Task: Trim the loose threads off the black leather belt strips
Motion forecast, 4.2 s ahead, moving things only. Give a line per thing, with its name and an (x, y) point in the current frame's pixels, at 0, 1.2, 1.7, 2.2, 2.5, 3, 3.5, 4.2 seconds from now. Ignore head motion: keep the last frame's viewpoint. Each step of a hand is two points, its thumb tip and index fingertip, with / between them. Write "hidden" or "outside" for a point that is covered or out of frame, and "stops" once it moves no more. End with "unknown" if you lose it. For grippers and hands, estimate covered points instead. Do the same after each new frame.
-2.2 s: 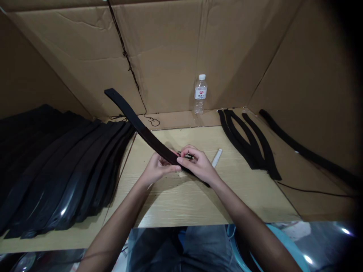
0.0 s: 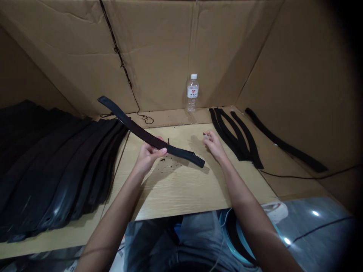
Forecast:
curved black leather belt strip: (149, 138) (147, 135) (138, 150) (145, 157) stops
white craft knife: (208, 139) (204, 133) (190, 144) (187, 152) (187, 155) (187, 156) (187, 156) (187, 160)
left hand: (169, 150)/(163, 142) (169, 149)/(164, 141) (171, 161)/(163, 155) (172, 167)/(163, 160) stops
right hand: (204, 139)/(207, 140) (201, 131)/(204, 131) (196, 155)/(184, 147) (193, 165)/(180, 155) (192, 166)/(180, 160) (192, 166)/(181, 161) (191, 166)/(180, 161) (191, 169)/(179, 166)

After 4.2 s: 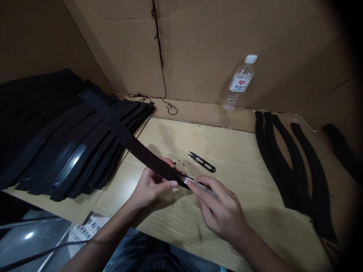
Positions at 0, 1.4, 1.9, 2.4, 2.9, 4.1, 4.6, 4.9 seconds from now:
curved black leather belt strip: (147, 158) (158, 164) (156, 165) (170, 168) (173, 176) (170, 168) stops
white craft knife: (200, 187) (198, 196) (204, 186) (199, 198) (196, 202) (197, 197) stops
left hand: (179, 184)/(172, 167) (185, 202)/(181, 180) (169, 187)/(169, 169) (170, 214)/(184, 186) (173, 220)/(185, 195) (172, 214)/(185, 187) stops
right hand: (204, 193)/(188, 183) (198, 199)/(181, 192) (209, 195)/(193, 184) (209, 202)/(191, 195) (208, 205)/(189, 200) (204, 202)/(184, 196) (206, 203)/(185, 196) (205, 205)/(186, 198)

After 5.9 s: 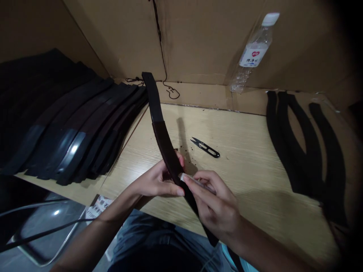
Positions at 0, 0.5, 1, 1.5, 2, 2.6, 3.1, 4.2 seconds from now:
curved black leather belt strip: (168, 153) (168, 153) (173, 158) (176, 161) (177, 166) (171, 157) (173, 159) (171, 155)
white craft knife: (196, 183) (200, 182) (199, 185) (198, 187) (197, 191) (199, 186) (197, 187) (195, 182)
left hand: (185, 196)/(181, 168) (175, 194)/(180, 165) (174, 208)/(183, 176) (174, 212)/(185, 181) (172, 219)/(184, 185) (173, 209)/(180, 177) (174, 211)/(182, 180) (182, 202)/(182, 173)
right hand: (196, 190)/(181, 178) (202, 189)/(190, 180) (205, 192)/(190, 182) (206, 193)/(190, 184) (205, 195)/(185, 189) (200, 191)/(185, 185) (199, 190)/(184, 186) (197, 189)/(184, 179)

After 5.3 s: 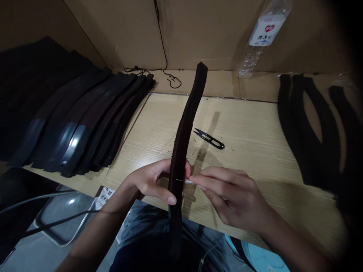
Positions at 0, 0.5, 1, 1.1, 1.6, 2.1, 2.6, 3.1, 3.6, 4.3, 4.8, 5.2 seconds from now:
curved black leather belt strip: (179, 156) (177, 152) (172, 148) (171, 148) (171, 148) (171, 148) (177, 153) (178, 156) (178, 156) (180, 160) stops
white craft knife: (200, 184) (203, 176) (201, 175) (201, 176) (199, 174) (197, 174) (202, 175) (200, 178) (200, 178) (200, 183) stops
left hand: (177, 212)/(188, 178) (179, 202)/(186, 170) (181, 197)/(182, 167) (181, 197)/(181, 167) (183, 195)/(184, 163) (184, 196)/(184, 163) (177, 207)/(190, 169) (177, 210)/(194, 169) (176, 212)/(194, 170) (171, 217)/(194, 175) (168, 216)/(194, 177) (173, 214)/(194, 173)
right hand: (208, 184)/(193, 179) (209, 180)/(194, 173) (204, 181)/(192, 173) (204, 181)/(192, 174) (197, 180)/(184, 171) (196, 182)/(184, 169) (206, 179)/(193, 173) (203, 183)/(192, 176) (202, 182)/(191, 177) (201, 185)/(190, 182) (200, 185)/(190, 184) (201, 181)/(189, 179)

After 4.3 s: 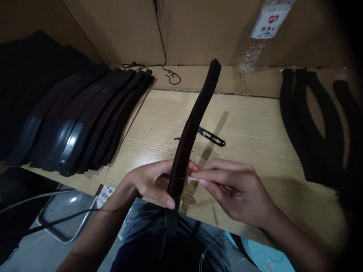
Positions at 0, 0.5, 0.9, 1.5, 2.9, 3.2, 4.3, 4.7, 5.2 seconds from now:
curved black leather belt strip: (181, 158) (182, 159) (181, 157) (177, 149) (176, 151) (175, 150) (179, 153) (179, 153) (178, 151)
white craft knife: (202, 181) (202, 181) (201, 179) (202, 175) (201, 175) (203, 176) (202, 176) (201, 175) (201, 173)
left hand: (173, 215)/(196, 173) (170, 215)/(195, 175) (175, 213)/(195, 171) (178, 209)/(196, 167) (187, 202)/(196, 166) (182, 204)/(194, 165) (179, 208)/(196, 167) (182, 207)/(197, 168) (187, 203)/(196, 166)
right hand: (203, 183)/(192, 180) (202, 183)/(192, 182) (203, 178)/(191, 177) (206, 181)/(193, 173) (198, 179)/(192, 169) (201, 180)/(195, 170) (203, 180)/(192, 173) (202, 178)/(192, 173) (202, 178)/(193, 169)

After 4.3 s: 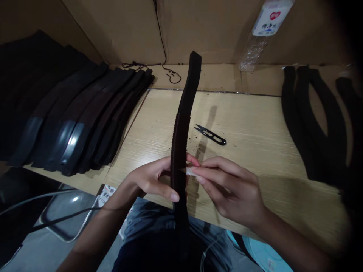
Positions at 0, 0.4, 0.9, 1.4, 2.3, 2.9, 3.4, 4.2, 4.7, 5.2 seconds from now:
left hand: (179, 207)/(196, 166) (182, 206)/(197, 167) (187, 202)/(196, 165) (186, 201)/(195, 163) (182, 206)/(198, 165) (183, 202)/(198, 165) (184, 199)/(198, 162) (182, 201)/(198, 165) (181, 201)/(200, 159) (182, 201)/(200, 160)

